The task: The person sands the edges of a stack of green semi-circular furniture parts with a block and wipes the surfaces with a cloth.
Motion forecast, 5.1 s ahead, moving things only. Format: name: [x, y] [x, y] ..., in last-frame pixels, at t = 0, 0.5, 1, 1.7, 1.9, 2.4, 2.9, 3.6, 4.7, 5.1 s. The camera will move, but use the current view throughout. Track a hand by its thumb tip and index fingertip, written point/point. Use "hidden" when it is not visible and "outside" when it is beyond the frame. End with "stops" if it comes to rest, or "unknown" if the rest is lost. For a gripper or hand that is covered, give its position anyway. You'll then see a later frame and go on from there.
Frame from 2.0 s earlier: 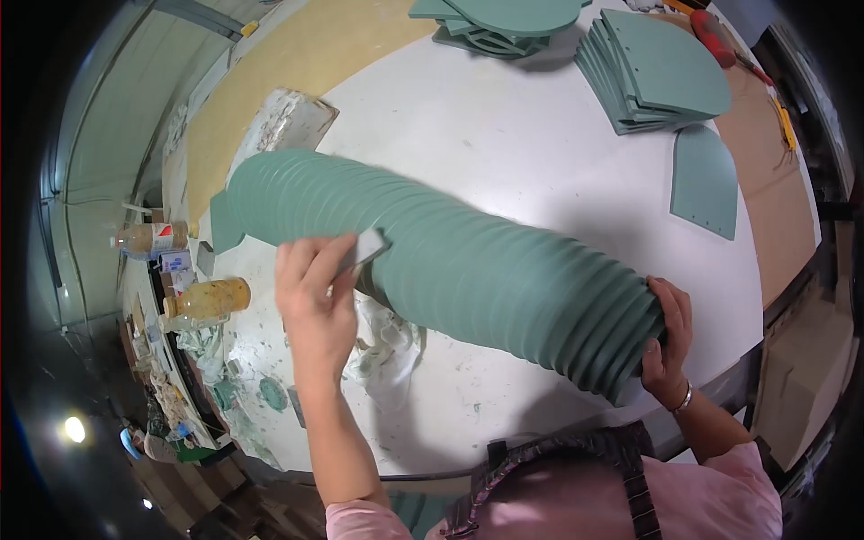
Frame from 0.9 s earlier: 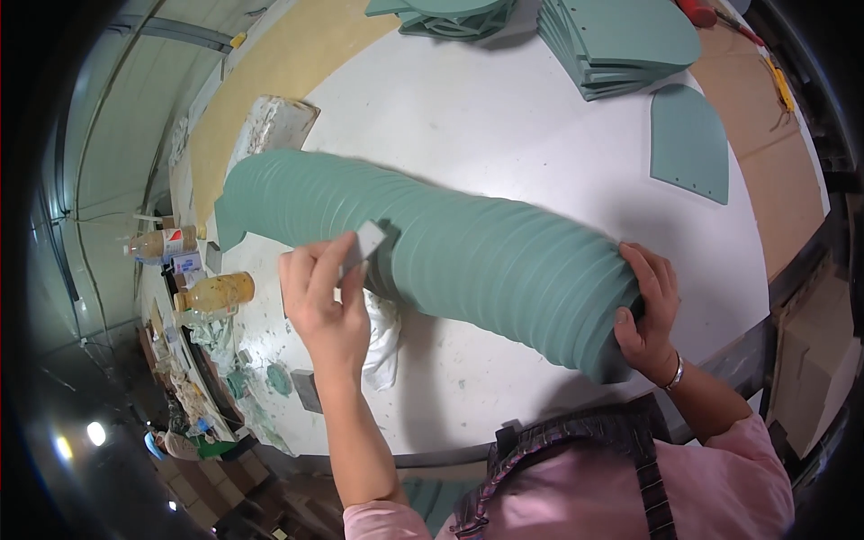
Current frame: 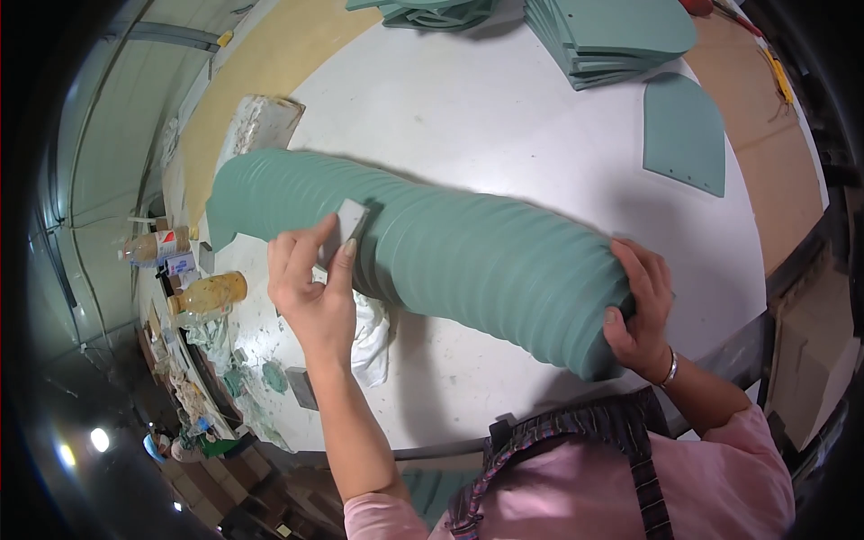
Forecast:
light grey sanding block: [346, 227] [377, 181] [349, 206] [429, 226] [434, 206] [399, 213] [460, 216] [440, 204] [415, 253] [369, 289]
left hand: [349, 248]/[335, 222] [371, 198]/[371, 171] [355, 218]/[341, 199] [426, 249]/[418, 216] [430, 224]/[424, 192] [408, 233]/[399, 203] [453, 239]/[452, 210] [440, 224]/[428, 196] [415, 276]/[404, 250] [380, 304]/[356, 285]
right hand: [607, 310]/[620, 244] [604, 308]/[618, 244] [601, 309]/[616, 246] [596, 307]/[614, 247] [595, 308]/[613, 246] [594, 308]/[613, 246] [594, 309]/[614, 246] [563, 306]/[555, 186] [560, 317]/[540, 200] [558, 316]/[535, 199]

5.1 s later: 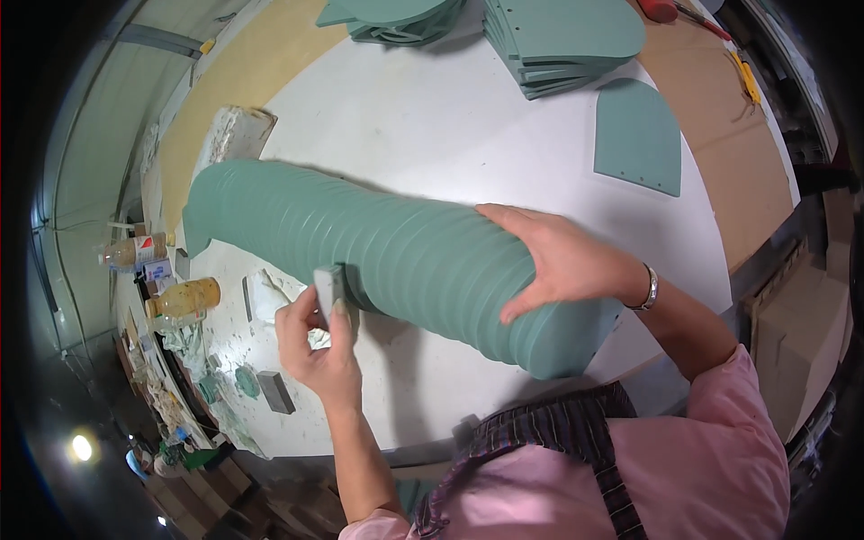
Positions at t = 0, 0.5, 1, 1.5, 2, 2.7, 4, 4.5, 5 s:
light grey sanding block: [328, 292] [348, 318] [320, 278] [329, 282] [320, 198] [332, 317] [359, 312] [305, 273] [320, 293]
left hand: [339, 306]/[316, 288] [359, 330]/[340, 313] [322, 301]/[308, 278] [335, 298]/[318, 280] [317, 216]/[313, 190] [336, 328]/[321, 315] [364, 319]/[348, 308] [313, 276]/[295, 266] [328, 293]/[309, 283]
right hand: [507, 314]/[483, 205] [523, 326]/[496, 206] [541, 300]/[551, 233] [549, 297]/[552, 237] [547, 296]/[555, 237] [550, 296]/[556, 238] [558, 289]/[562, 233] [559, 292]/[567, 234] [567, 290]/[574, 233]

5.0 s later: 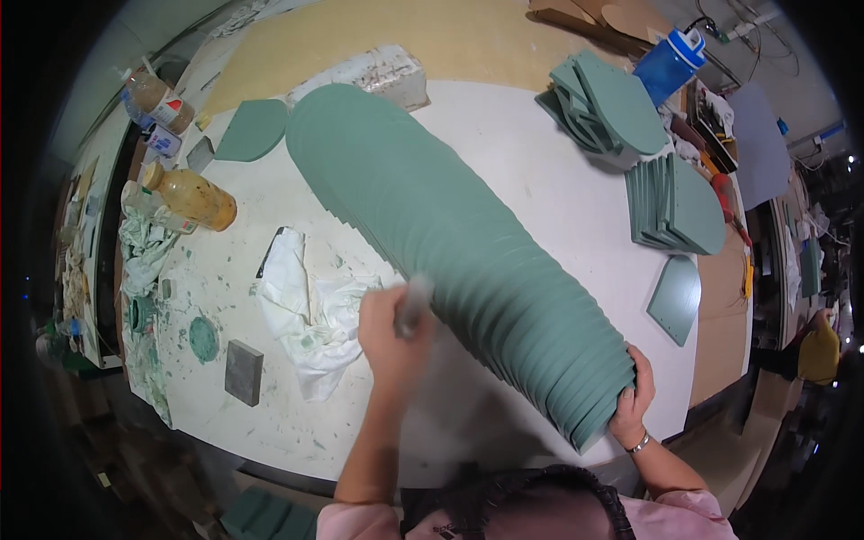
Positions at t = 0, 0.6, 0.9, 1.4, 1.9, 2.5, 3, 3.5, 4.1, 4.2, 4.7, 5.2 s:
light grey sanding block: [413, 304] [376, 261] [393, 198] [376, 210] [379, 248] [352, 224] [322, 213] [356, 131] [321, 198] [295, 182] [292, 179] [219, 293]
left hand: [417, 307]/[412, 288] [382, 268]/[375, 249] [385, 215]/[388, 186] [383, 225]/[377, 202] [390, 254]/[373, 242] [354, 221]/[341, 219] [328, 210]/[319, 208] [354, 149]/[352, 128] [318, 196]/[307, 197] [311, 190]/[300, 192] [305, 180]/[297, 185] [222, 293]/[211, 293]

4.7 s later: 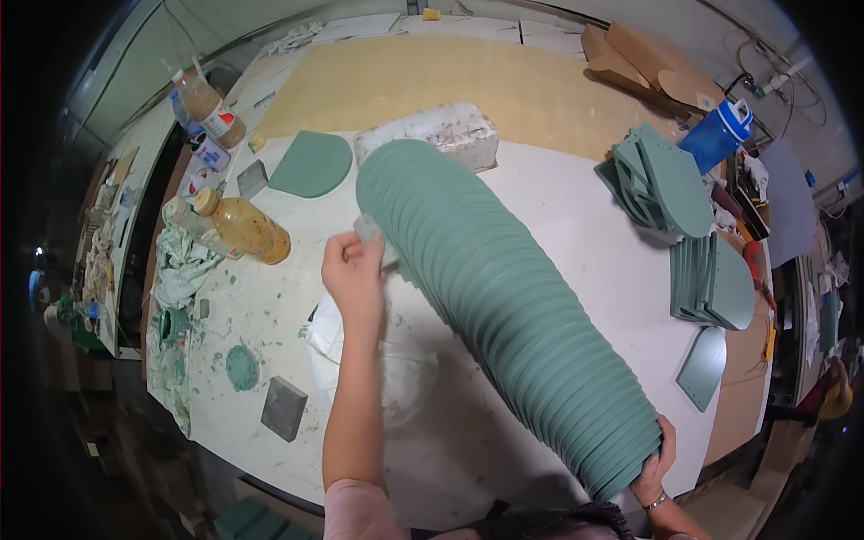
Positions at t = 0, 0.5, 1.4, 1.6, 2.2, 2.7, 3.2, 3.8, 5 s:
light grey sanding block: [366, 231] [267, 324] [244, 362] stops
white cloth: [378, 367] [378, 367] [572, 310] [576, 287] [606, 319] [546, 310] [561, 372] [528, 417] [612, 408]
left hand: [377, 233]/[367, 235] [270, 324]/[258, 321] [559, 308]/[565, 297] [541, 318]/[545, 304] [567, 340]/[570, 326] [507, 356]/[518, 339] [517, 423]/[537, 419] [493, 452]/[523, 437] [583, 414]/[596, 397]
right hand: [655, 451]/[659, 417] [659, 447]/[663, 414] [646, 448]/[655, 414] [638, 450]/[658, 414] [630, 451]/[655, 416] [630, 447]/[654, 415] [626, 446]/[651, 414] stops

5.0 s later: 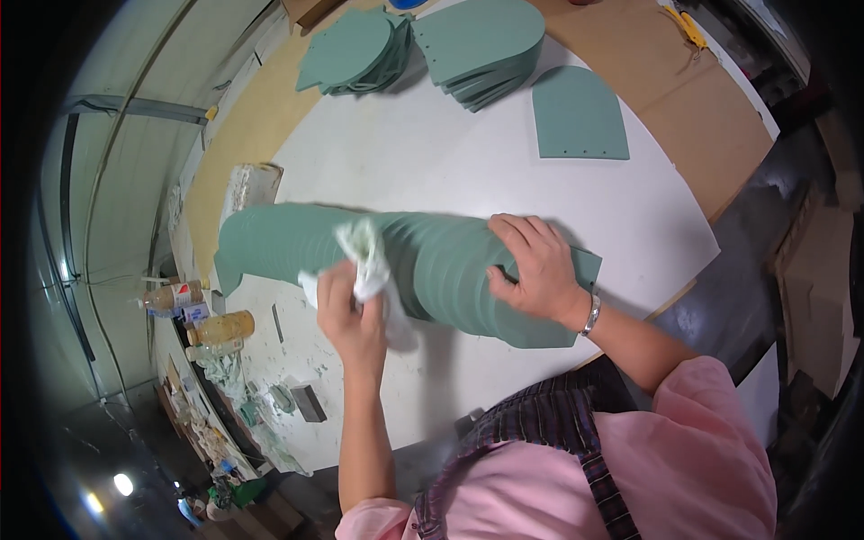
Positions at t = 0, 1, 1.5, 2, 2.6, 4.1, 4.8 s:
light grey sanding block: [282, 397] [282, 397] [282, 397] [282, 397] [282, 397] [282, 397] [288, 348]
white cloth: [362, 273] [419, 265] [448, 271] [475, 240] [429, 300] [410, 375] [410, 375]
left hand: [379, 287]/[367, 269] [427, 282]/[425, 261] [457, 290]/[455, 246] [467, 236]/[491, 218] [428, 291]/[428, 273] [295, 424]/[297, 423] [294, 361]/[280, 344]
right hand: [493, 271]/[495, 226] [485, 274]/[489, 228] [492, 280]/[496, 216] [519, 296]/[529, 229] [508, 299]/[519, 234] [551, 259]/[557, 220] [547, 262]/[551, 228]

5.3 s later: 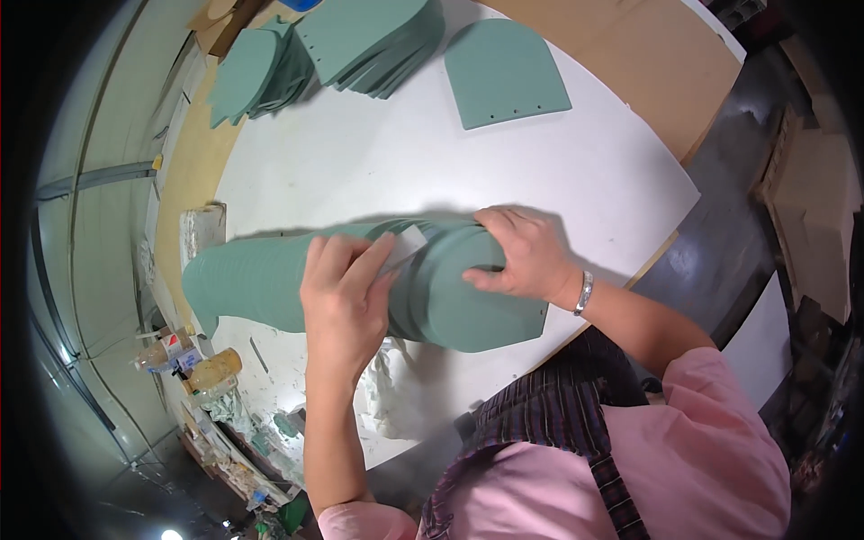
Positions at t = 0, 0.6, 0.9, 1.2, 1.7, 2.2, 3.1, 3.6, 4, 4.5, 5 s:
light grey sanding block: [402, 248] [404, 235] [388, 259] [354, 312] [375, 311] [351, 335] [303, 292] [323, 282] [337, 326] [306, 328] [293, 292]
left hand: [386, 271]/[389, 236] [382, 249]/[391, 214] [366, 283]/[371, 244] [347, 339]/[342, 309] [369, 341]/[359, 312] [351, 355]/[333, 334] [310, 314]/[287, 295] [322, 308]/[307, 284] [341, 349]/[320, 329] [311, 343]/[292, 327] [297, 313]/[279, 296]

